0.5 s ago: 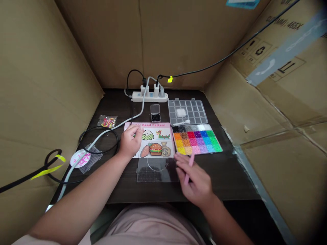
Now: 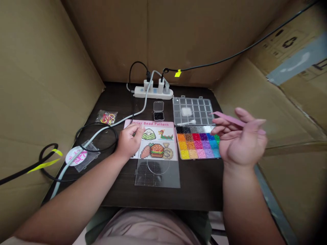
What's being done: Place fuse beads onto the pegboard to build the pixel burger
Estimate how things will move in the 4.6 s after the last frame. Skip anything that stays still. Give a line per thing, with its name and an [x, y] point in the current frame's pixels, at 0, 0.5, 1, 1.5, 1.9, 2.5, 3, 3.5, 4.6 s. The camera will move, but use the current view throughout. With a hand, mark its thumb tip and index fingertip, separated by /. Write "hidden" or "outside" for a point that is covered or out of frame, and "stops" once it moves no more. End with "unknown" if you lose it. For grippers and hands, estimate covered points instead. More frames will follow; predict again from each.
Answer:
pink tweezers: [238, 122] [192, 132] [177, 139] [177, 138] [177, 138] [219, 124] [216, 125] [213, 126] [225, 128]
left hand: [143, 126]/[145, 133] [148, 130]/[149, 135] [147, 131]/[149, 137] [148, 131]/[148, 141] [148, 131]/[149, 138] [148, 133]/[148, 137] [144, 140]/[149, 134] stops
right hand: [268, 113]/[236, 108] [190, 143]/[181, 133] [178, 152]/[169, 147] [176, 151]/[169, 148] [177, 151]/[169, 147] [244, 119]/[218, 117] [237, 119]/[215, 120] [228, 122]/[209, 121] [232, 119]/[220, 124]

